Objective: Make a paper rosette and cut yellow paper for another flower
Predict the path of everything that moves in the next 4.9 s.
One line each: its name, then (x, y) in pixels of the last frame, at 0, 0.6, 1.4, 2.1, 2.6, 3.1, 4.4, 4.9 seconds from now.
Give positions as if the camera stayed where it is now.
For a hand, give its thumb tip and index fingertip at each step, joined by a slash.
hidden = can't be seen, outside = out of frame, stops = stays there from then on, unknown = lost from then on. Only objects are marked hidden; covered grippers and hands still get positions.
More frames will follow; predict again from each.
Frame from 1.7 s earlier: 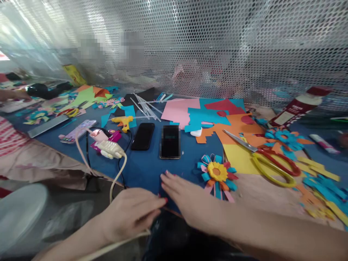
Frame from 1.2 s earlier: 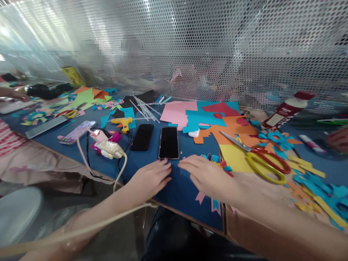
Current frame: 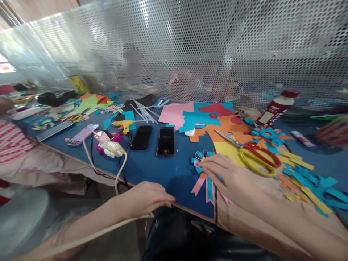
multicolored paper rosette with yellow flower center: (206, 164) (209, 165) (213, 165) (213, 167) (218, 164) (219, 166) (227, 164) (219, 155)
left hand: (169, 201)/(177, 200) (182, 214)/(187, 183) (182, 213)/(181, 188) (173, 174)/(172, 178) unknown
right hand: (206, 168)/(199, 167) (211, 161)/(214, 149) (217, 159)/(216, 147) (217, 160)/(215, 149) (223, 157)/(221, 145) (226, 158)/(224, 141) (238, 158)/(246, 135) (234, 159)/(260, 129)

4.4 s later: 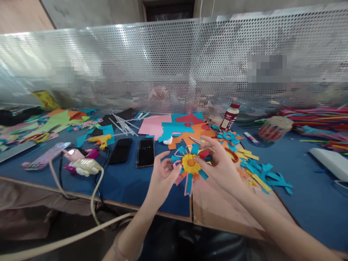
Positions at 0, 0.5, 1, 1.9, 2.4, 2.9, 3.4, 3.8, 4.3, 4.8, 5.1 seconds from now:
multicolored paper rosette with yellow flower center: (191, 163) (184, 157) stops
left hand: (178, 164)/(171, 154) (178, 156)/(173, 151) (185, 158)/(175, 148) (181, 155)/(174, 143) (185, 159)/(179, 150) (183, 158)/(177, 150) (182, 158)/(176, 148) (185, 159)/(174, 146) (183, 158)/(173, 145) (184, 161)/(174, 145) (185, 161)/(174, 146)
right hand: (198, 157)/(201, 138) (194, 158)/(210, 133) (191, 157)/(203, 140) (194, 157)/(202, 141) (196, 154)/(202, 140) (193, 155)/(201, 140) (192, 158)/(206, 141) (190, 161)/(206, 142) (189, 161)/(196, 144) (193, 157)/(198, 145) (194, 156)/(199, 144)

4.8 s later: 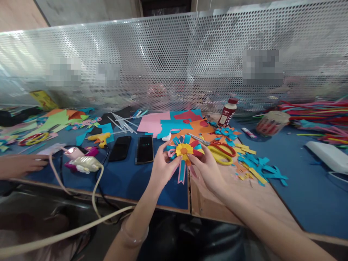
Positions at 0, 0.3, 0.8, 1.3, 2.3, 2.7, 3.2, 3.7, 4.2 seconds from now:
multicolored paper rosette with yellow flower center: (184, 151) (184, 151) (184, 152) (184, 153) (187, 155) (189, 157) (192, 162) stops
left hand: (182, 156)/(172, 141) (183, 156)/(172, 142) (182, 156)/(174, 145) (181, 157)/(176, 146) (185, 159)/(178, 146) (185, 159)/(177, 145) (176, 151)/(177, 153) (168, 148)/(173, 147) (175, 151)/(177, 147)
right hand: (190, 152)/(195, 140) (191, 151)/(196, 139) (197, 147)/(199, 136) (189, 142)/(186, 140) (186, 153)/(179, 127) (185, 152)/(174, 130) (188, 156)/(175, 133) stops

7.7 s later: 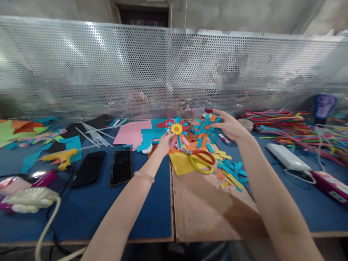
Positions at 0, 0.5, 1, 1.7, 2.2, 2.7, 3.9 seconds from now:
multicolored paper rosette with yellow flower center: (177, 129) (178, 129) (177, 130) (177, 129) (174, 128) (171, 130) (171, 135)
blue paper rosette with orange accents: (207, 127) (204, 127) (202, 130) (202, 128) (201, 125) hidden (197, 132)
left hand: (176, 133)/(174, 132) (177, 133)/(176, 131) (176, 134)/(175, 132) (177, 134)/(177, 132) (174, 133)/(173, 131) (170, 136)/(170, 133) (171, 137)/(163, 131)
right hand: (210, 126)/(211, 111) (208, 126)/(207, 112) (205, 129)/(204, 119) (205, 126)/(204, 116) (204, 122)/(205, 113) unknown

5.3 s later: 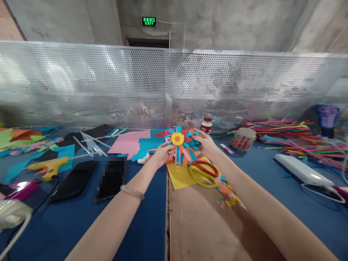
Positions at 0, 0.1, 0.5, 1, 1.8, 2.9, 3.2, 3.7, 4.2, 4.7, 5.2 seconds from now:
multicolored paper rosette with yellow flower center: (177, 139) (176, 138) (171, 134) (166, 134) stops
blue paper rosette with orange accents: (191, 140) (190, 140) (184, 137) (178, 139) (177, 140) stops
blue paper rosette with orange center ring: hidden hidden hidden (207, 150) (205, 126) (207, 128) (205, 127) (200, 126) (198, 127) (195, 127) (194, 127)
left hand: (175, 146)/(174, 143) (174, 145)/(172, 142) (172, 141)/(173, 139) (168, 141)/(170, 139) stops
right hand: (192, 137)/(193, 129) (192, 136)/(193, 128) (191, 136)/(191, 127) (206, 144)/(205, 144) (209, 127)/(214, 116) (211, 128)/(212, 119) (206, 129)/(209, 117) (203, 125)/(207, 116) (203, 126)/(205, 120) (202, 128)/(202, 120) (200, 128)/(201, 120)

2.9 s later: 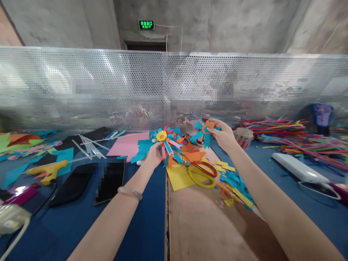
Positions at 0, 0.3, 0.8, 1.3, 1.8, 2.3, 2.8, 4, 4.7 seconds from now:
multicolored paper rosette with yellow flower center: (162, 136) (162, 136) (162, 136) (163, 136) (163, 137) (163, 136) (163, 137) (155, 137) (154, 137)
blue paper rosette with orange accents: (173, 141) (174, 140) (174, 141) (175, 141) (174, 142) (174, 142) (174, 142) (166, 138) (163, 140)
blue paper rosette with orange center ring: (204, 128) (203, 128) (197, 127) (196, 128) (192, 128) (192, 128) (192, 128) (198, 149) (186, 135)
left hand: (163, 143)/(165, 141) (164, 143)/(165, 141) (164, 143)/(166, 141) (165, 143)/(167, 141) (164, 143)/(167, 141) (165, 143)/(167, 142) (165, 143)/(167, 142) (156, 142)/(158, 139) (155, 141)/(157, 140)
right hand: (208, 129)/(209, 120) (204, 129)/(206, 118) (201, 126)/(204, 117) (201, 127)/(202, 121) (200, 129)/(199, 121) (198, 129)/(199, 121) (198, 129)/(197, 122) (197, 144)/(197, 145) (190, 137)/(190, 135)

